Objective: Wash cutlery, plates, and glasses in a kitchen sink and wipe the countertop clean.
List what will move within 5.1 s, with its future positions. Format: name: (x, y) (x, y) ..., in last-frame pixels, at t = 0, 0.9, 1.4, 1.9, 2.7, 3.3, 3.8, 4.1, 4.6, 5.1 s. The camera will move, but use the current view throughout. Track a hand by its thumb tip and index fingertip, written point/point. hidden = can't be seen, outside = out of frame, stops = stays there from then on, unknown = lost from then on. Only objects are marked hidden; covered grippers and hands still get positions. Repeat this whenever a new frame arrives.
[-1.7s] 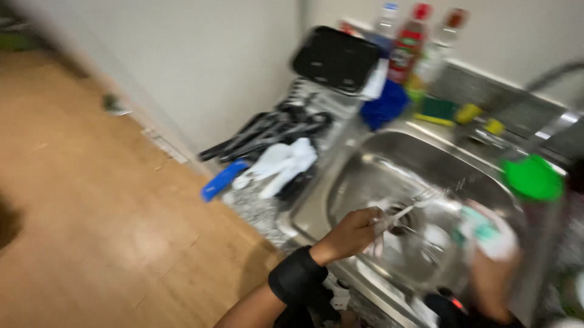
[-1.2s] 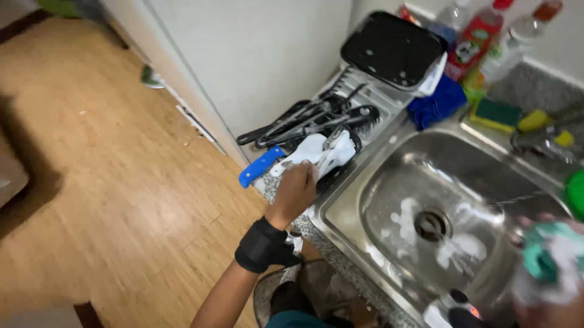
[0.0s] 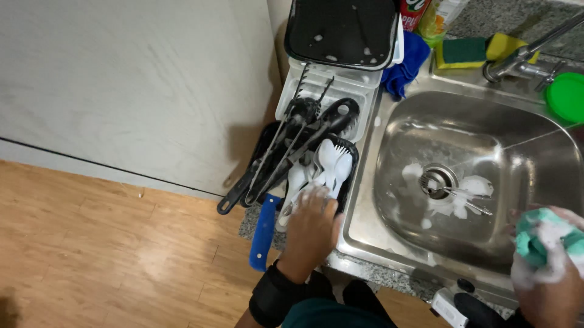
soapy green sponge: (546, 239) outside outside (523, 179) (489, 181) (487, 174) (504, 185) (508, 185) (501, 177) (510, 174)
metal fork: (307, 182) (310, 195) stops
metal fork: (459, 192) (459, 192) (459, 192) (459, 192) (459, 192) (455, 166) (452, 164) (459, 173) (450, 168) (462, 171)
right hand: (554, 237)/(562, 223) outside outside (527, 170)/(525, 167) (492, 173)/(489, 176) (480, 189)/(474, 179) (497, 184)/(487, 181) (509, 174)/(501, 178) (521, 167)/(503, 168) (504, 176)/(502, 162)

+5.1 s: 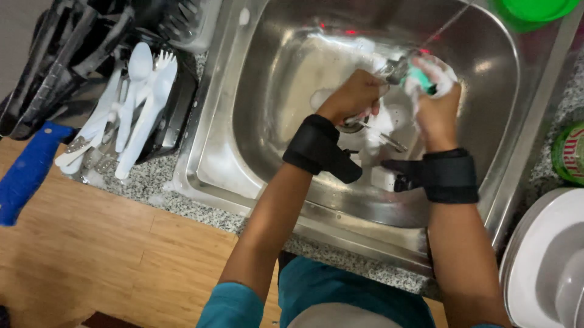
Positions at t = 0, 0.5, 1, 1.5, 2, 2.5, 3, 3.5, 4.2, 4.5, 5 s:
soapy green sponge: (422, 77) (406, 85) (398, 71) (392, 75) (395, 61) (401, 63) (401, 60) (422, 42) (420, 37) (434, 62) (407, 70)
metal fork: (381, 80) (380, 90) (369, 86) (368, 89) (364, 80) (362, 86) (367, 75) (374, 65) (385, 66) (388, 67) (379, 88)
left hand: (388, 87)/(389, 95) (378, 99)/(375, 111) (367, 90)/(370, 98) (377, 88)/(374, 100) (363, 90)/(359, 93) (361, 88)/(355, 100) (363, 84)/(364, 81) (369, 79)/(383, 68) (381, 83)/(401, 67) (379, 81)/(399, 65) (379, 65)/(379, 19)
right hand: (414, 80)/(414, 59) (400, 97)/(395, 80) (406, 59)/(403, 54) (392, 67)/(393, 62) (391, 72)/(391, 61) (397, 69)/(390, 56) (394, 85)/(384, 66) (403, 42)/(420, 35) (404, 50)/(421, 19) (436, 48)/(439, 43) (395, 76)/(397, 55)

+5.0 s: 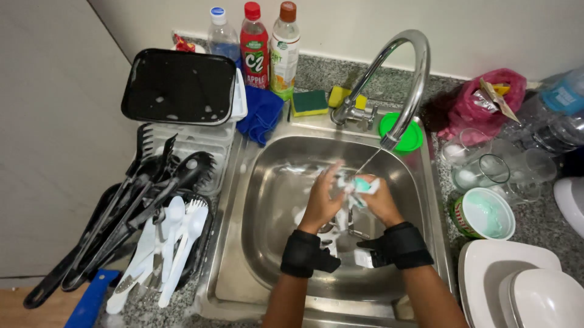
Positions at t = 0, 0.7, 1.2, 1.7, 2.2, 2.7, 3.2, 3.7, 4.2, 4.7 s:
soapy green sponge: (362, 186) (356, 193) (366, 183) (364, 188) (369, 182) (383, 175) (375, 177) (372, 184) (380, 183) (374, 178)
metal fork: (349, 202) (339, 180) (338, 192) (354, 216) (353, 207) (355, 210) (361, 207) (355, 215) (355, 218) (365, 219)
left hand: (348, 190)/(340, 165) (336, 181)/(332, 172) (338, 185)/(326, 173) (360, 205)/(361, 178) (361, 201)/(367, 196) (360, 203)/(366, 204) (363, 199)/(365, 200) (362, 204)/(369, 200) (362, 208)/(359, 202) (373, 206)/(377, 201)
right hand: (356, 191)/(353, 178) (346, 204)/(344, 194) (371, 180)/(363, 176) (366, 191)/(356, 184) (375, 173)/(372, 170) (379, 169)/(380, 159) (377, 178)/(379, 172) (369, 194)/(361, 173) (384, 190)/(368, 179) (373, 180)/(365, 171)

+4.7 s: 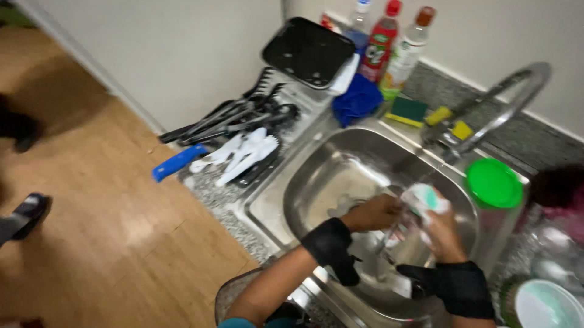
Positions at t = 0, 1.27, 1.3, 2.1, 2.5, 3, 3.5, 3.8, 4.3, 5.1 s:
soapy green sponge: (425, 199) (468, 197) (465, 196) (394, 161) (440, 242) outside (525, 306) (510, 281) (503, 276) (412, 202)
metal fork: (392, 226) (376, 182) (370, 178) (233, 142) (251, 148) (258, 151) stops
metal fork: (382, 240) (382, 240) (382, 240) (382, 240) (382, 240) (382, 240) (382, 240) (384, 248) (393, 224) (393, 208)
left hand: (405, 217)/(414, 218) (356, 191)/(362, 182) (350, 188)/(357, 178) (231, 166)/(235, 161) (232, 164)/(234, 157) (296, 192)/(312, 175) (385, 230)/(382, 224) (371, 254)/(381, 242) (376, 214)/(378, 212) (367, 208)/(369, 214)
right hand: (423, 200)/(420, 189) (467, 185)/(464, 183) (465, 186)/(463, 183) (391, 156)/(392, 155) (438, 228)/(445, 227) outside (537, 308)/(540, 306) (518, 279)/(516, 271) (504, 272)/(503, 268) (414, 198)/(408, 194)

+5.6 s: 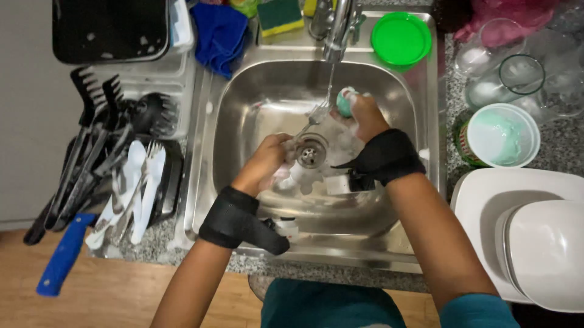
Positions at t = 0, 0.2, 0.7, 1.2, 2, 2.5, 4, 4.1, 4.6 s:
soapy green sponge: (346, 101) (346, 92) (327, 103) (333, 99) (335, 107) (354, 95) (351, 98) (353, 96) (357, 93)
metal fork: (302, 131) (300, 128) (304, 123) (320, 105) (310, 83) (319, 133) (324, 148) (328, 149) (326, 138)
left hand: (289, 146)/(296, 137) (288, 141)/(291, 130) (310, 131)/(310, 133) (310, 144)/(316, 129) (315, 86)/(319, 79) (328, 122)/(336, 125) (340, 132)/(343, 135) (343, 132)/(348, 135) (332, 124)/(342, 120)
right hand: (347, 91)/(342, 93) (340, 96)/(334, 88) (332, 115)/(325, 101) (331, 103)/(326, 86) (329, 123)/(320, 107) (348, 78)/(344, 85) (350, 79)/(342, 89) (351, 75)/(343, 90) (351, 87)/(351, 83)

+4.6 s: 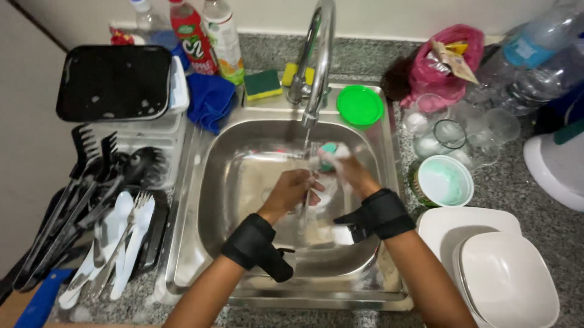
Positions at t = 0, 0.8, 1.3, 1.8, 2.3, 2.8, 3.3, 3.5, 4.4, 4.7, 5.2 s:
soapy green sponge: (329, 156) (308, 157) (326, 151) (314, 158) (307, 170) (288, 158) (290, 158) (306, 149) (309, 154) (305, 155) (318, 147)
metal fork: (308, 194) (296, 183) (301, 175) (303, 187) (291, 163) (293, 187) (293, 191) (289, 192) (292, 183) (257, 190) (129, 240)
left hand: (310, 182)/(319, 179) (295, 180)/(302, 183) (308, 175)/(313, 187) (299, 148)/(299, 144) (290, 152)/(291, 143) (291, 165)/(293, 156) (291, 171)/(295, 155) (288, 171)/(296, 159) (290, 183)/(294, 183) (247, 206)/(255, 208) (115, 260)/(118, 249)
right hand: (324, 151)/(324, 148) (317, 175)/(303, 162) (331, 135)/(319, 145) (305, 156)/(301, 151) (302, 180)/(298, 172) (296, 163)/(278, 145) (306, 170)/(287, 163) (312, 159)/(303, 148) (302, 147)/(299, 149) (314, 129)/(297, 144) (312, 140)/(311, 134)

